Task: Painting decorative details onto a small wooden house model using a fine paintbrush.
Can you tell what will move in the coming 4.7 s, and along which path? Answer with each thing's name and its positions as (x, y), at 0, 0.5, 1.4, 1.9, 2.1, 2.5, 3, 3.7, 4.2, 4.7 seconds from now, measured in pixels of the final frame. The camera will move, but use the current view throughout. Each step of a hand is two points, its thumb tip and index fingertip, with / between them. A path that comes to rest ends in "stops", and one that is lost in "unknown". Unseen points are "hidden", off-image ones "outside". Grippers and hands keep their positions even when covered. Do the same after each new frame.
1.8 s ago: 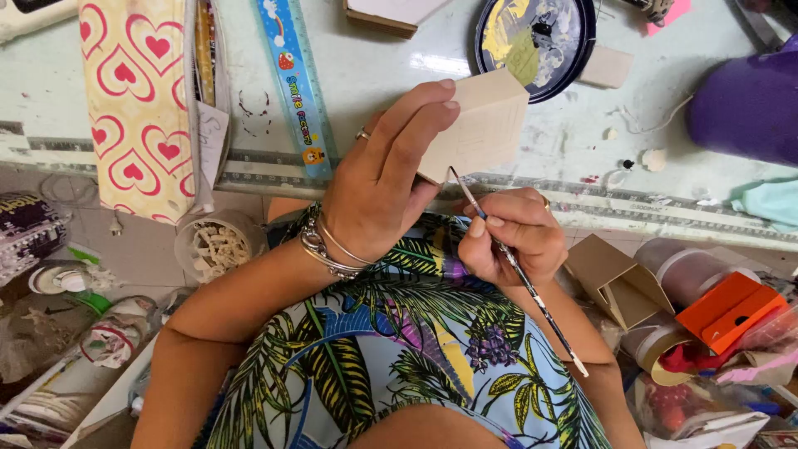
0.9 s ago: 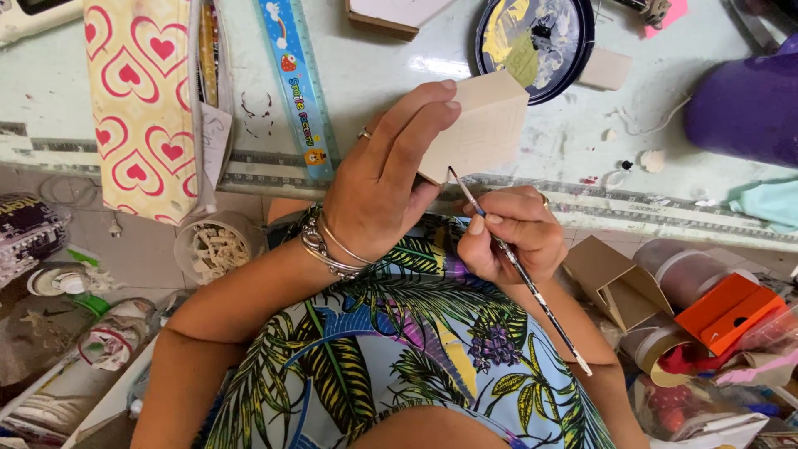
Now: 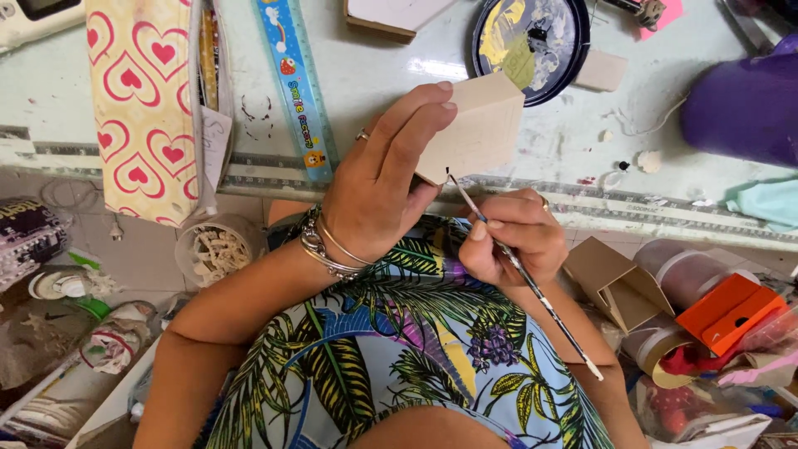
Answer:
small wooden house model: (471, 128) (351, 171) (402, 143) (472, 131) (472, 132) (472, 131) (489, 168) (499, 173) stops
fine paintbrush: (524, 274) (785, 120) outside (703, 184) (669, 146) (666, 140) (670, 152) (669, 160) stops
round dark blue lid used as a paint palette: (530, 44) (530, 44) (530, 44) (530, 44) (530, 44) (530, 44) (530, 44) (545, 61) (531, 57) (531, 57)
left hand: (416, 161)/(446, 110) (344, 200)/(313, 168) (394, 171)/(371, 129) (441, 166)/(445, 109) (446, 162)/(446, 108) (443, 160)/(446, 111) (463, 204)/(480, 142) (470, 217)/(489, 142) stops
right hand: (481, 224)/(494, 234) (757, 77)/(739, 72) outside (644, 114)/(648, 120) (618, 88)/(622, 89) (610, 84)/(612, 88) (608, 93)/(613, 97) (603, 99)/(605, 105) (601, 100)/(603, 105) (595, 103)/(600, 110)

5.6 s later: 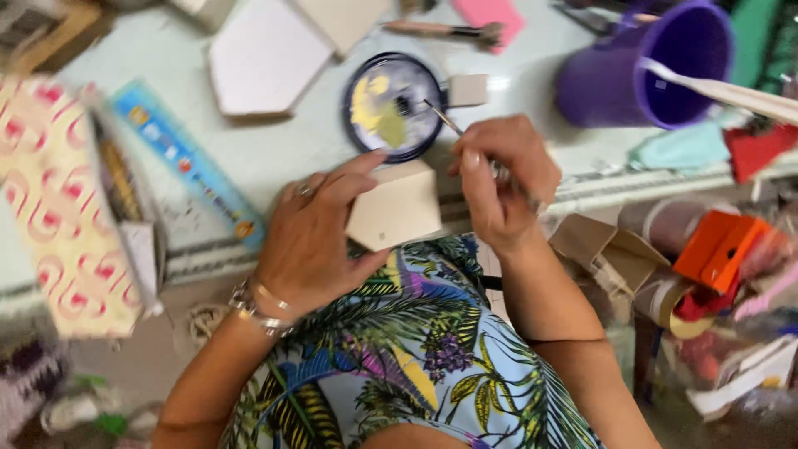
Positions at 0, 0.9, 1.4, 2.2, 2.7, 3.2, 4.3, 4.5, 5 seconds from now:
small wooden house model: (394, 206) (401, 163) (395, 158) stops
fine paintbrush: (491, 163) (560, 273) (506, 278) (463, 282) (463, 280) (464, 281) (463, 281) (464, 280) (470, 279)
left hand: (383, 249)/(373, 186) (393, 201)/(368, 150) (380, 207)/(363, 149) (387, 202)/(363, 150) stops
right hand: (473, 159)/(469, 147) (484, 245)/(494, 245) (440, 233)/(460, 235) (418, 238)/(444, 241) (417, 236)/(443, 240) (416, 236)/(442, 240) (415, 235)/(443, 241) (417, 234)/(442, 238) (424, 233)/(446, 237)

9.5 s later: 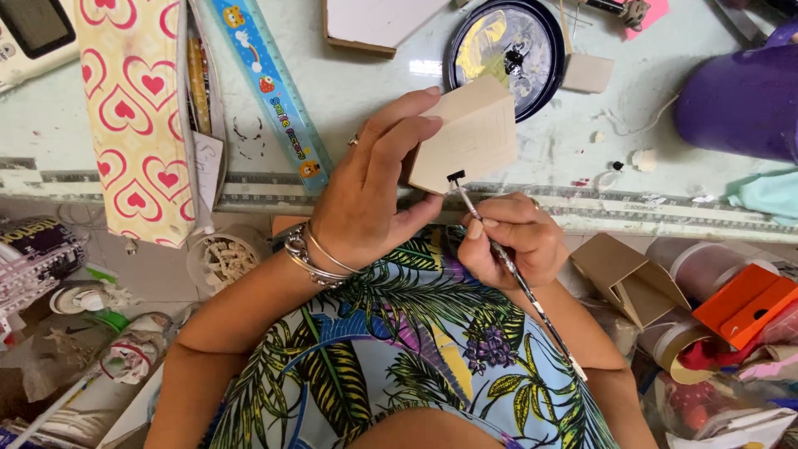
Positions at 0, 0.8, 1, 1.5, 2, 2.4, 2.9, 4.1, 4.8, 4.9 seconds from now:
small wooden house model: (464, 135) (463, 134) (463, 134) (463, 134) (463, 134) (463, 136) (455, 153) (457, 169) (458, 158) (458, 160)
fine paintbrush: (520, 279) (521, 280) (526, 281) (530, 274) (530, 277) (535, 278) (560, 237) (609, 172) (557, 259) (556, 262)
left hand: (438, 183)/(431, 123) (439, 182)/(431, 123) (439, 180)/(432, 124) (437, 182)/(433, 123) (438, 181)/(433, 123) (441, 185)/(433, 124) (414, 179)/(417, 115) (455, 216)/(439, 122) (442, 200)/(440, 125) (440, 202)/(441, 126)
right hand: (474, 223)/(497, 229) (472, 223)/(498, 231) (477, 226)/(496, 233) (476, 225)/(497, 227) (473, 224)/(491, 225) (488, 231)/(502, 231) (544, 212)/(556, 186) (553, 112)/(557, 111) (490, 218)/(493, 222) (488, 213)/(505, 215)

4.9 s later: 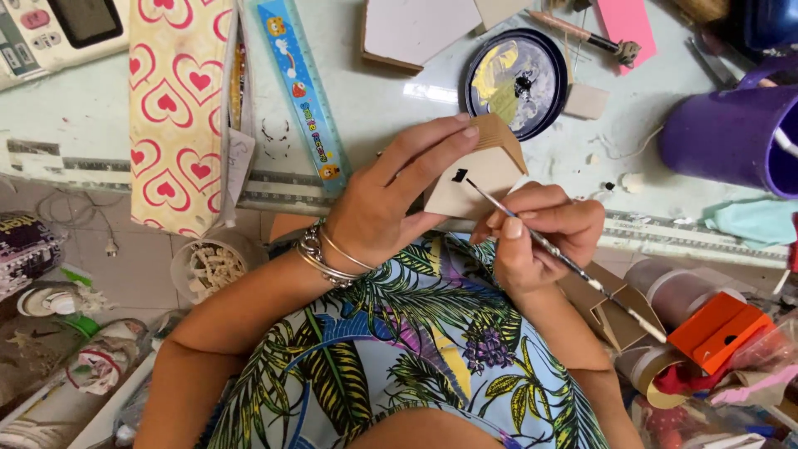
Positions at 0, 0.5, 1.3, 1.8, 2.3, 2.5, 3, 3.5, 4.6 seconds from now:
right hand: (506, 214)/(520, 218) (496, 205)/(488, 220) (490, 201)/(480, 218) (489, 203)/(491, 217) (492, 209)/(505, 218) (491, 208)/(500, 217) (491, 205)/(488, 223) (492, 202)/(484, 214) (495, 205)/(494, 224)

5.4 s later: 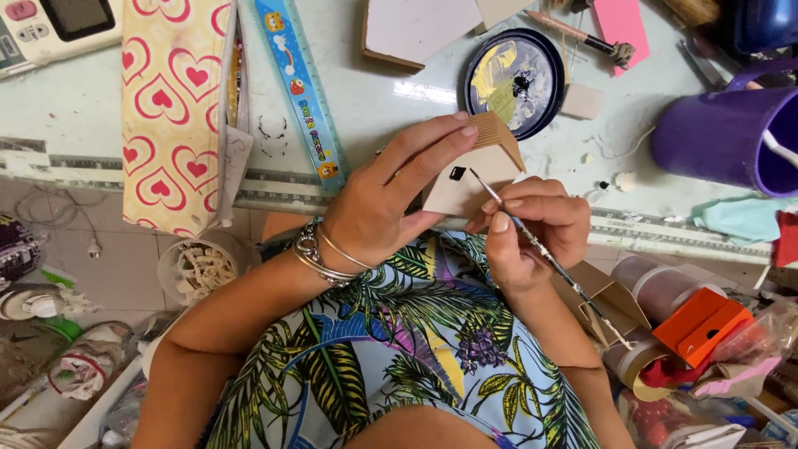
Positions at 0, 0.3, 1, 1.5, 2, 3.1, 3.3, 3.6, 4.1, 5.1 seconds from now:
fine paintbrush: (549, 257) (549, 259) (546, 270) (556, 276) (552, 275) (554, 279) (552, 280) (555, 276) (566, 265) (557, 265)
right hand: (496, 213)/(510, 208) (500, 214)/(511, 211) (488, 207)/(498, 211) (493, 214)/(496, 217) (492, 210)/(496, 212) (486, 216)/(488, 215) (486, 217)/(488, 216) (497, 218)/(500, 225) (493, 209)/(520, 219) (481, 204)/(499, 218)

